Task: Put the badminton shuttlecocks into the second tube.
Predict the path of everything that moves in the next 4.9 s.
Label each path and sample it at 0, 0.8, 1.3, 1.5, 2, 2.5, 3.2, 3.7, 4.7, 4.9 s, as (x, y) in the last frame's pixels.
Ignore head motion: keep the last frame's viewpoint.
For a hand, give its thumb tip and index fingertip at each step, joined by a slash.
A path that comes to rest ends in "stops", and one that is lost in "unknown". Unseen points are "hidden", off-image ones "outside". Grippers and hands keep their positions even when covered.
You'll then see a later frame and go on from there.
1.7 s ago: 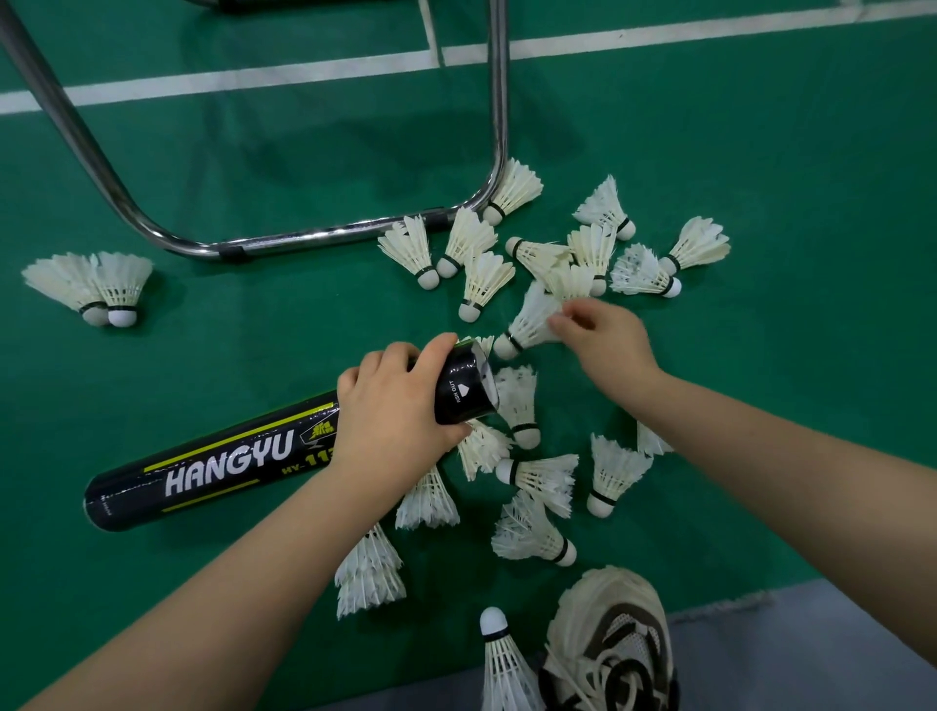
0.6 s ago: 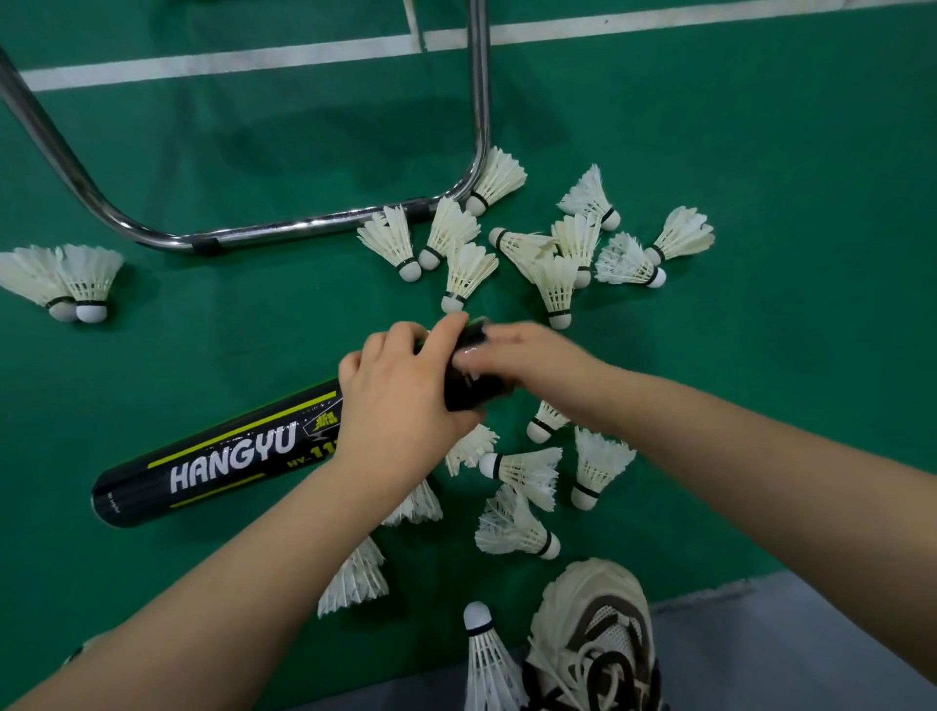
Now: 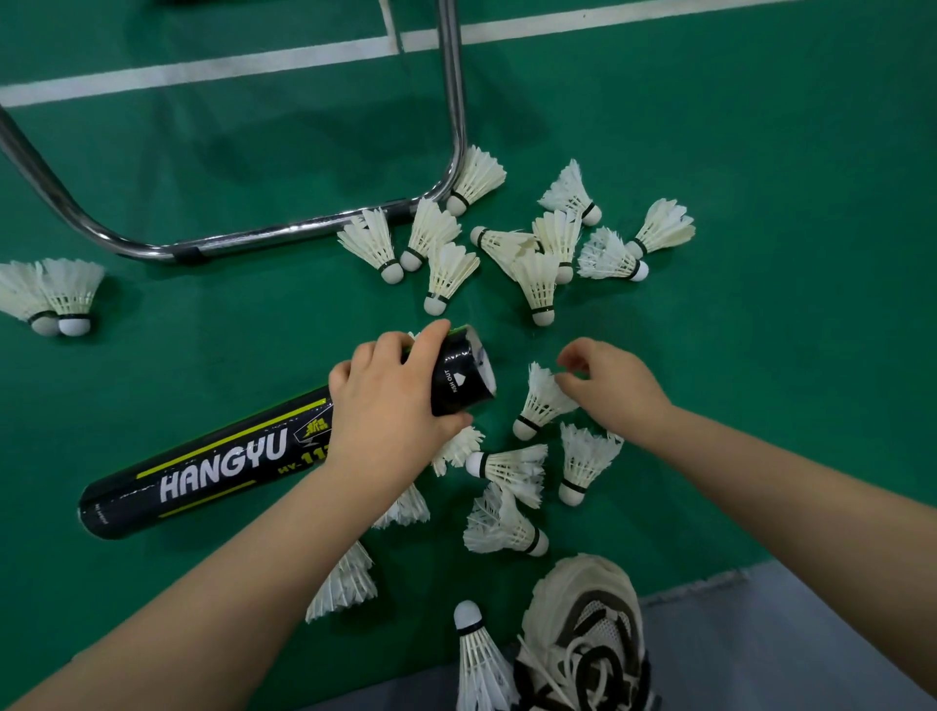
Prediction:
black HANGYU shuttlecock tube: (286, 438) (295, 440) (297, 439) (298, 438) (307, 445) (283, 462) (266, 471) (250, 468) (276, 453) (276, 441)
white feather shuttlecock: (543, 402) (545, 398) (536, 338) (502, 362) hidden hidden hidden hidden hidden hidden
white feather shuttlecock: (509, 471) (509, 471) (509, 471) (509, 471) (509, 471) (509, 471) (513, 442) (456, 382) hidden hidden
left hand: (476, 403)/(442, 309) (483, 409)/(452, 314) (484, 405)/(453, 314) (486, 405)/(454, 314) (502, 432)/(470, 330) (479, 436)/(458, 351) (464, 445)/(443, 357) (443, 437)/(420, 347) (464, 422)/(432, 321) (464, 407)/(429, 300)
right hand: (557, 370)/(557, 357) (561, 375)/(556, 379) (558, 310)/(555, 325) (499, 348)/(485, 364) (502, 446)/(486, 438) (536, 368)/(524, 373) (508, 456)/(490, 438) (455, 416)/(443, 406) (522, 343)/(504, 344) (465, 368)/(452, 366)

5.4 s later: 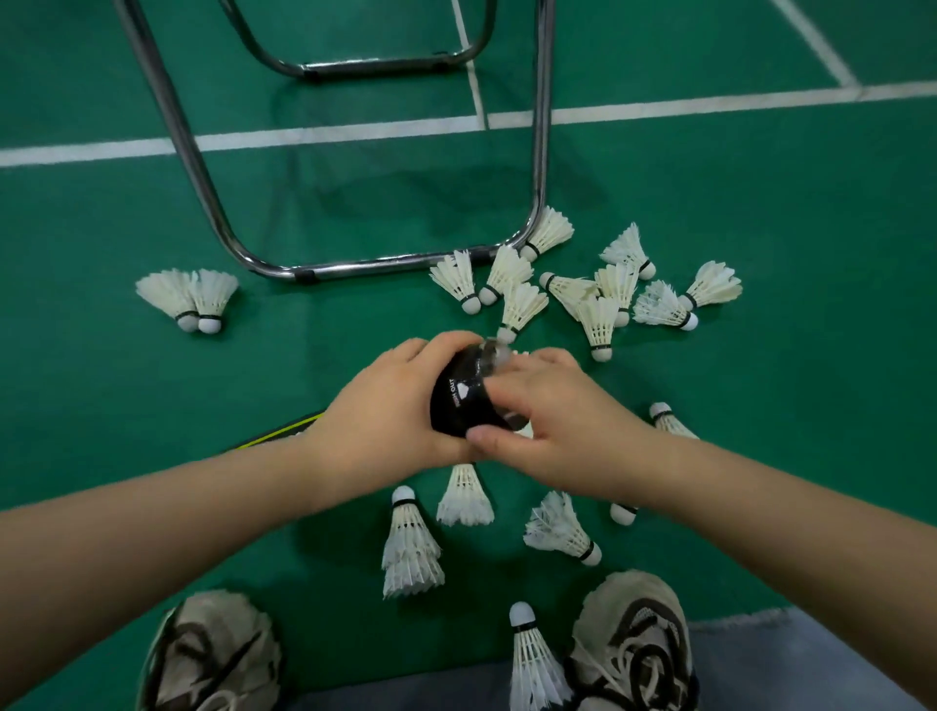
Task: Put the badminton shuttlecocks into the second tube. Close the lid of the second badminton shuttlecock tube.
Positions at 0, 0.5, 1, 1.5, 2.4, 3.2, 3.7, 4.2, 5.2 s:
black HANGYU shuttlecock tube: (373, 421) (389, 373) (280, 317) (203, 245) (19, 24) (50, 54) (76, 150) (35, 284) (42, 273)
white plastic tube lid: hidden hidden outside outside hidden outside outside (27, 105) (28, 144)
left hand: (496, 451)/(487, 342) (468, 398)/(451, 259) (370, 279)/(289, 128) (230, 131)/(133, 18) outside outside outside (109, 190)/outside outside
right hand: (463, 431)/(483, 430) (432, 363)/(446, 366) (301, 237)/(316, 227) (73, 86)/(119, 113) outside outside outside outside outside

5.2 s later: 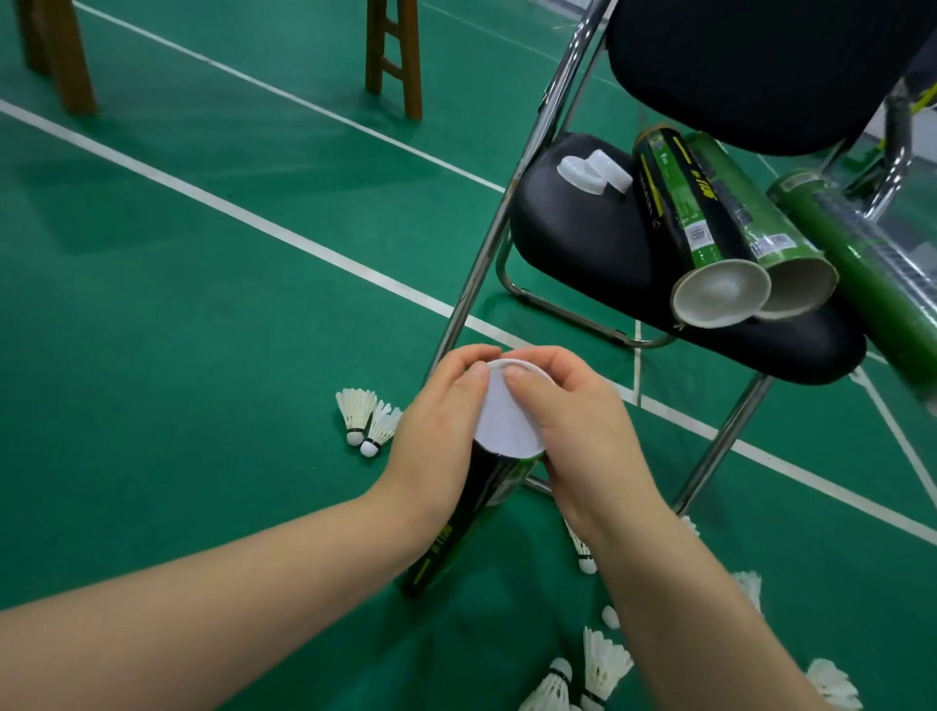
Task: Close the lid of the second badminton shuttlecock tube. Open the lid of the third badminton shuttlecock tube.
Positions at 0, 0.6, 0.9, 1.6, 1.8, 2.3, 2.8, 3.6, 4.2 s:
black HANGYU shuttlecock tube: (471, 495) (480, 494) (473, 494) (457, 505) (460, 542) outside hidden outside (855, 267)
white plastic tube lid: (511, 409) (513, 412) (498, 417) (494, 403) (507, 440) outside hidden (931, 315) (861, 353)
left hand: (487, 368)/(517, 362) (475, 366)/(526, 387) (498, 389)/(512, 390) (480, 404)/(509, 379) (487, 434)/(531, 402) outside unknown
right hand: (503, 375)/(493, 369) (522, 358)/(518, 383) (501, 368)/(495, 379) (492, 354)/(485, 372) (485, 394)/(479, 444) unknown

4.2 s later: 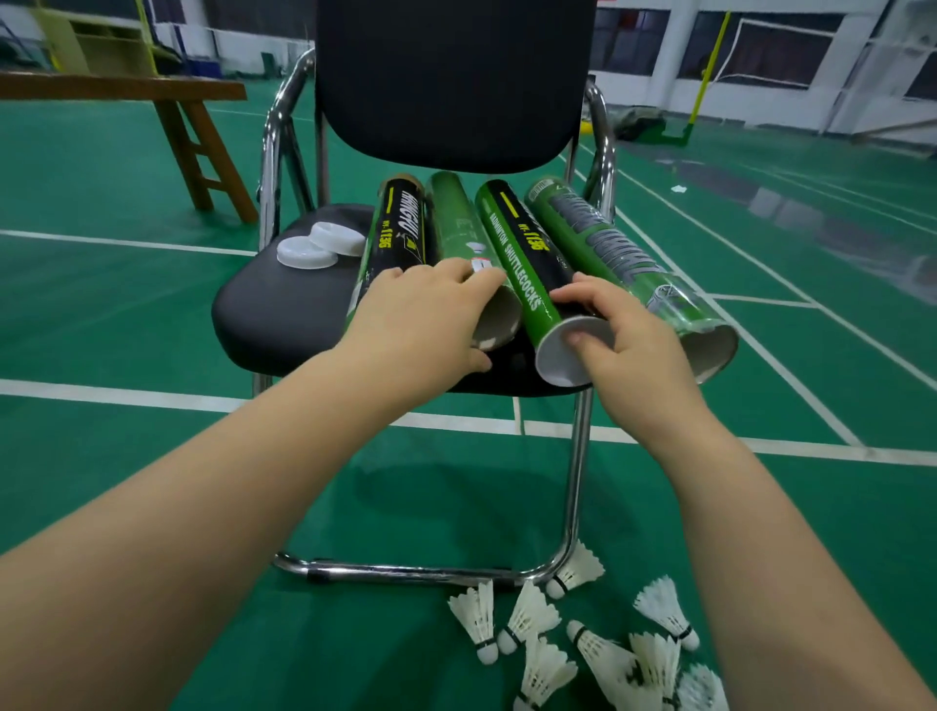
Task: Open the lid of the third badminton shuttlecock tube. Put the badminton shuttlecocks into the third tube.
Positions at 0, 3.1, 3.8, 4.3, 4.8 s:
black HANGYU shuttlecock tube: (530, 271) (398, 336) stops
white plastic tube lid: (574, 352) (520, 339) stops
green shuttlecock tube: (467, 249) outside outside outside outside
left hand: (495, 351)/(505, 259) outside/(270, 617) outside/(114, 632) outside/(248, 585) (332, 702)/(349, 559)

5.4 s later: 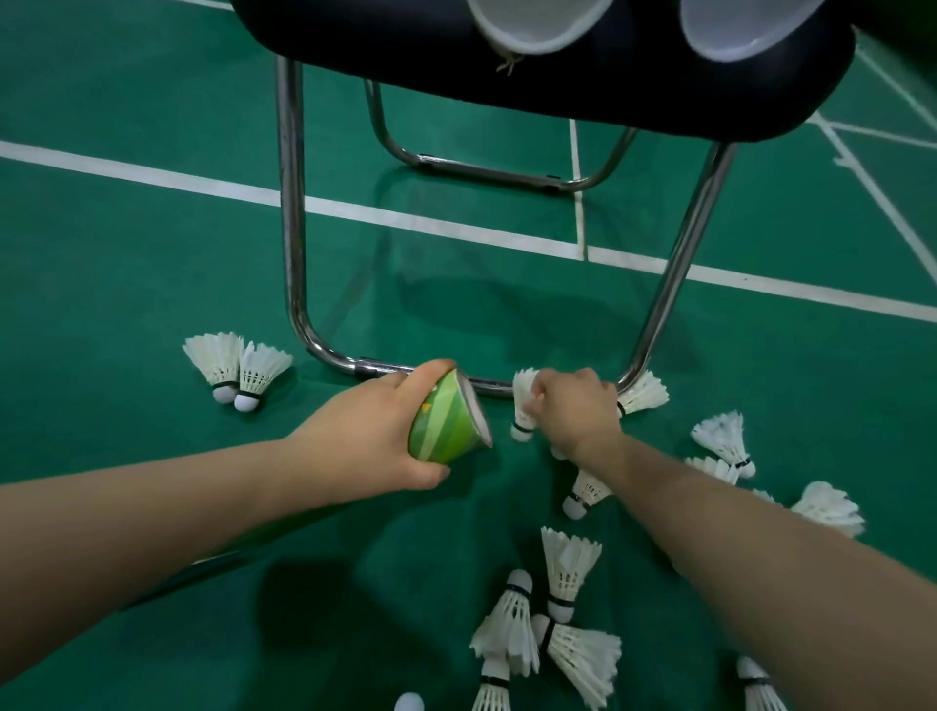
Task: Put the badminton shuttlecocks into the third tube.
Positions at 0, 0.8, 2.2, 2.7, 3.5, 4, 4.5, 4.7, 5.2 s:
green shuttlecock tube: (300, 506) (441, 568) (406, 526) (432, 533) (416, 506) (418, 499) (450, 515) (471, 520) (467, 509)
white feather shuttlecock: (589, 491) hidden (623, 469) hidden hidden hidden hidden hidden hidden
white feather shuttlecock: (589, 425) (589, 425) (589, 425) (589, 425) (589, 425) (627, 415) (625, 448) hidden hidden
left hand: (454, 463)/(459, 346) (629, 573)/(657, 434) (585, 523)/(590, 407) (613, 545)/(622, 421) (586, 499)/(590, 385) (588, 488)/(582, 374) (621, 508)/(617, 385) (645, 531)/(642, 397) (636, 507)/(634, 389)
right hand: (537, 391)/(538, 394) (621, 586)/(586, 573) (650, 471)/(656, 488) (634, 554)/(582, 532) (653, 411)/(651, 398) (655, 397)/(667, 423) (642, 490)/(617, 466) (660, 562)/(612, 524) (711, 378)/(705, 393)

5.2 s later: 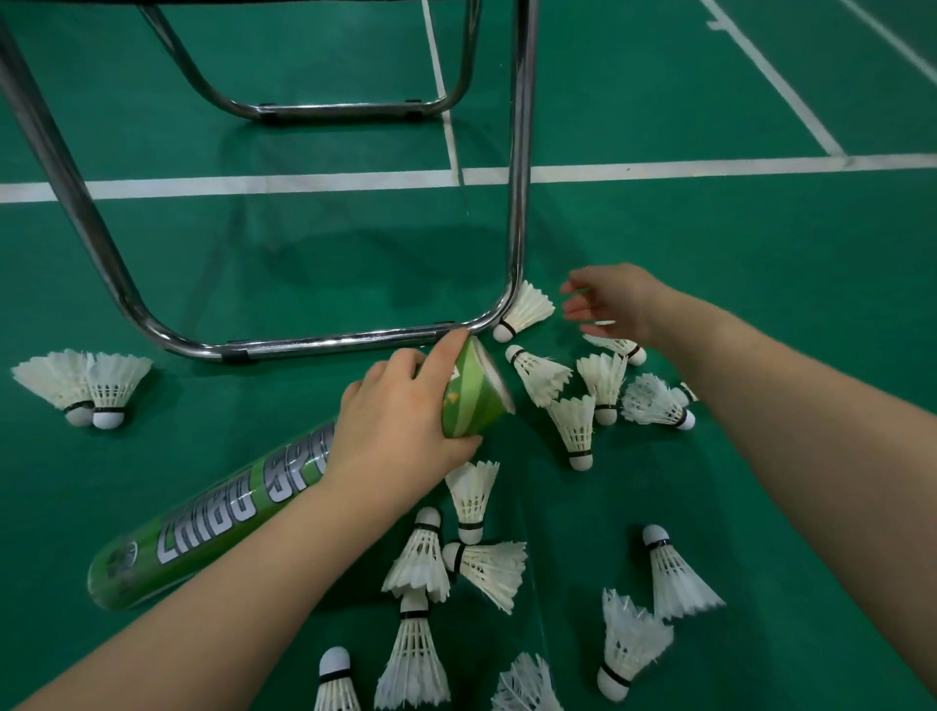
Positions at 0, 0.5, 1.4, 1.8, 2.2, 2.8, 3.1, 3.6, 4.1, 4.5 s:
green shuttlecock tube: (300, 474) (302, 465) (293, 499) (309, 514) (309, 506) (343, 509) (342, 496) (380, 505) (370, 518) (340, 512)
white feather shuttlecock: (524, 311) (517, 312) (501, 377) hidden hidden hidden hidden hidden hidden hidden
white feather shuttlecock: (603, 384) (603, 384) (603, 384) (603, 384) (603, 384) (603, 384) (631, 374) (589, 403) hidden hidden
white feather shuttlecock: (574, 431) (574, 431) (574, 431) (574, 431) (574, 431) (574, 431) (574, 431) (574, 431) (574, 431) (617, 444)
left hand: (487, 426)/(458, 309) (485, 423)/(452, 303) (491, 449)/(460, 322) (513, 472)/(492, 349) (506, 466)/(492, 351) (534, 482)/(519, 365) (528, 463)/(507, 343) (569, 489)/(556, 366) (534, 524)/(543, 407) (508, 504)/(498, 383)
right hand: (565, 280)/(560, 296) (516, 322)/(537, 264) (509, 366)/(510, 417) (471, 502)/(461, 492) (483, 395)/(472, 424) (605, 377)/(615, 344) (647, 338)/(651, 362) (576, 397)/(580, 424) (519, 515)/(499, 510) (639, 426)/(633, 410)

